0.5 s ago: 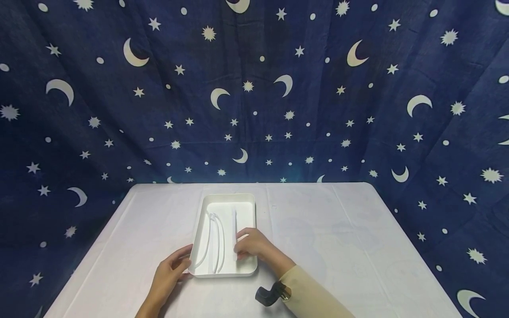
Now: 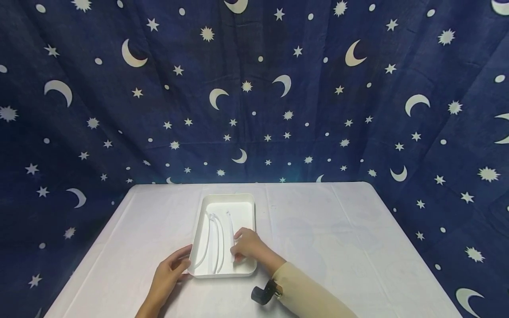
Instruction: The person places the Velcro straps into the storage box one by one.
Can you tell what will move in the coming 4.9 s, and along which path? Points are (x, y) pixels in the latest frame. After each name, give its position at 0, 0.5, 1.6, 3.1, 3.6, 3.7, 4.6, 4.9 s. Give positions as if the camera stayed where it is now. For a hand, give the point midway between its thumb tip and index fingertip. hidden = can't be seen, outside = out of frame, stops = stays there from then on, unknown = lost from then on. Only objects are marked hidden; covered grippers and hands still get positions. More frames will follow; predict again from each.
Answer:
white Velcro strap: (275, 231) (275, 231) (275, 231) (275, 231) (274, 231) (274, 230) (271, 224) (264, 223)
right hand: (236, 249) (234, 252) (281, 232) (278, 244) (277, 240) (277, 239) (274, 233) (266, 231)

